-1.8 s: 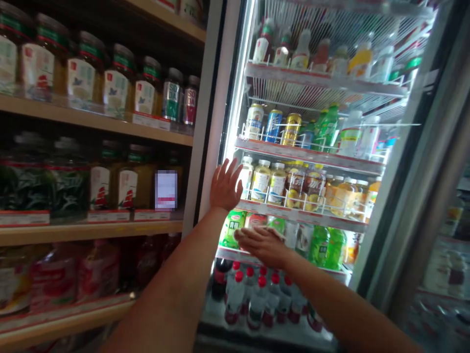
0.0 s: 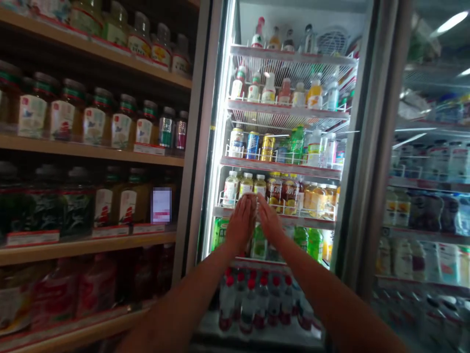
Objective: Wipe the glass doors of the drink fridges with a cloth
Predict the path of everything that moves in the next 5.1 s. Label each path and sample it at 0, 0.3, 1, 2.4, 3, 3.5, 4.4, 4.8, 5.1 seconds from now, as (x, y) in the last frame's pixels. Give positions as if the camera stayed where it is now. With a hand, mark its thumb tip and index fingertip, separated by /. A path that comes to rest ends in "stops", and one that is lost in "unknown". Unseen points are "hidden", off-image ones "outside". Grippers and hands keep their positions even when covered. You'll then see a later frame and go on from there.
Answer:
small light-colored cloth: (254, 203) (253, 218) (238, 231) (221, 207) (221, 214) (230, 213) (252, 211) (254, 213) (263, 225)
left hand: (252, 216)/(251, 197) (251, 232)/(255, 215) (236, 243)/(243, 230) (222, 222)/(225, 206) (224, 229)/(225, 213) (232, 229)/(235, 213) (247, 225)/(256, 210) (249, 226)/(259, 212) (254, 236)/(269, 226)
right hand: (259, 206)/(255, 194) (304, 216)/(311, 201) (307, 222)/(315, 209) stops

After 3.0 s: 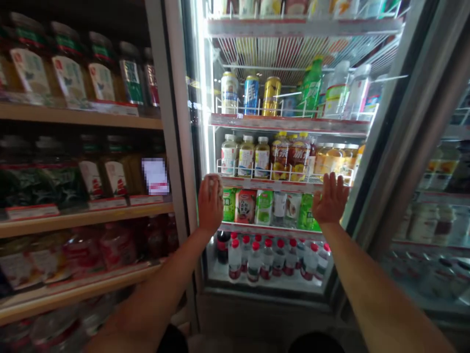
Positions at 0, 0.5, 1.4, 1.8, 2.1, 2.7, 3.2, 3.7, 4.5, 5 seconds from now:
small light-colored cloth: (214, 183) (223, 182) (249, 179) (251, 180) (263, 194) (271, 181) (275, 182) (281, 189) (284, 182) (287, 189)
left hand: (220, 199)/(218, 182) (228, 199)/(229, 181) (245, 194)/(253, 178) (246, 195)/(257, 180) (252, 205)/(269, 194) (261, 197)/(276, 184) (266, 199)/(281, 187) (268, 202)/(286, 193) (272, 196)/(289, 188) (274, 202)/(290, 195)

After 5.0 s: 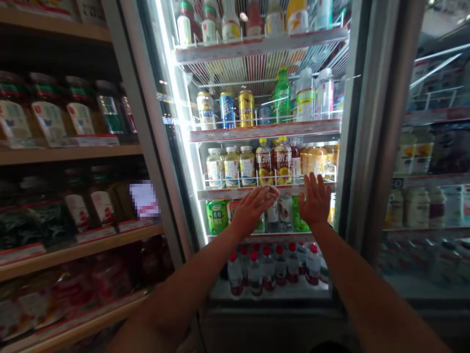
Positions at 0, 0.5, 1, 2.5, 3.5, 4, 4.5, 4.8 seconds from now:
small light-colored cloth: (272, 194) (272, 194) (292, 210) (227, 219) (214, 232) (207, 238) (230, 229) (251, 232)
left hand: (262, 209)/(275, 200) (263, 208)/(276, 198) (282, 220)/(295, 213) (221, 231)/(231, 221) unknown

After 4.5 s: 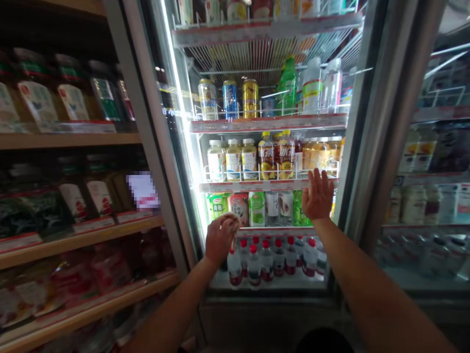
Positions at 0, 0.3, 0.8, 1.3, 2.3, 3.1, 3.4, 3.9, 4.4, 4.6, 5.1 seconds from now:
small light-colored cloth: (231, 222) (252, 225) (276, 217) (283, 209) (306, 220) (288, 188) (276, 177) (251, 192) (226, 188) (220, 189) (191, 196)
left hand: (234, 227)/(234, 222) (253, 227)/(254, 223) (275, 227)/(278, 221) (282, 221)/(285, 214) (233, 218)/(237, 205) (235, 219)/(237, 206) stops
right hand: (304, 189)/(310, 172) (304, 189)/(309, 172) (304, 188)/(309, 172) (304, 200)/(305, 182) (308, 227)/(307, 214) (290, 196)/(284, 181) (277, 191)/(271, 176) (256, 199)/(245, 189) (233, 199)/(222, 188) (225, 198)/(214, 187) (196, 203)/(186, 195)

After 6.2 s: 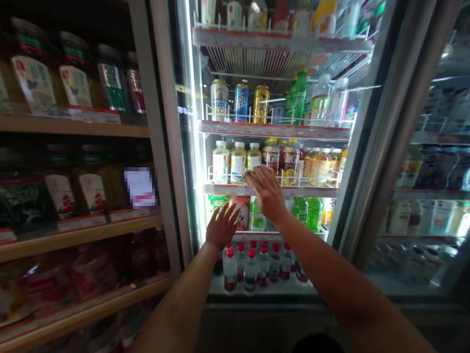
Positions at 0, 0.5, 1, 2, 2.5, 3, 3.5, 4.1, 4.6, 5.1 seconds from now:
small light-colored cloth: (251, 177) (279, 182) (302, 183) (326, 204) (300, 198) (272, 207) (239, 198) (201, 189) (250, 199) (265, 217)
right hand: (256, 187)/(245, 174) (284, 188)/(273, 177) (309, 190)/(298, 179) (329, 216)/(322, 203) (300, 213)/(297, 199) (276, 215)/(269, 202) (243, 206)/(234, 194) (205, 205)/(196, 194) (252, 210)/(243, 200) (273, 223)/(261, 213)

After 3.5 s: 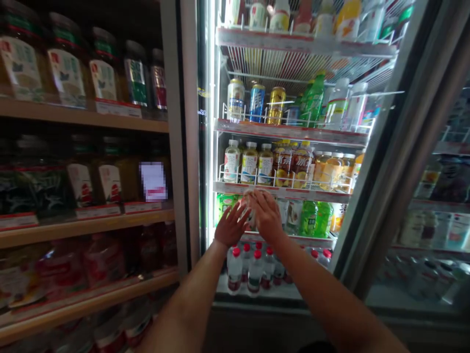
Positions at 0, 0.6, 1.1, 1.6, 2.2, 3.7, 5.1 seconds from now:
small light-colored cloth: (252, 197) (214, 186) (263, 199) (276, 218) (320, 209) (287, 241) (240, 243)
right hand: (255, 205)/(247, 192) (218, 202)/(209, 190) (264, 210)/(255, 199) (284, 224)/(272, 214) (321, 222)/(312, 210) (287, 245)/(279, 234) (237, 258)/(232, 250)

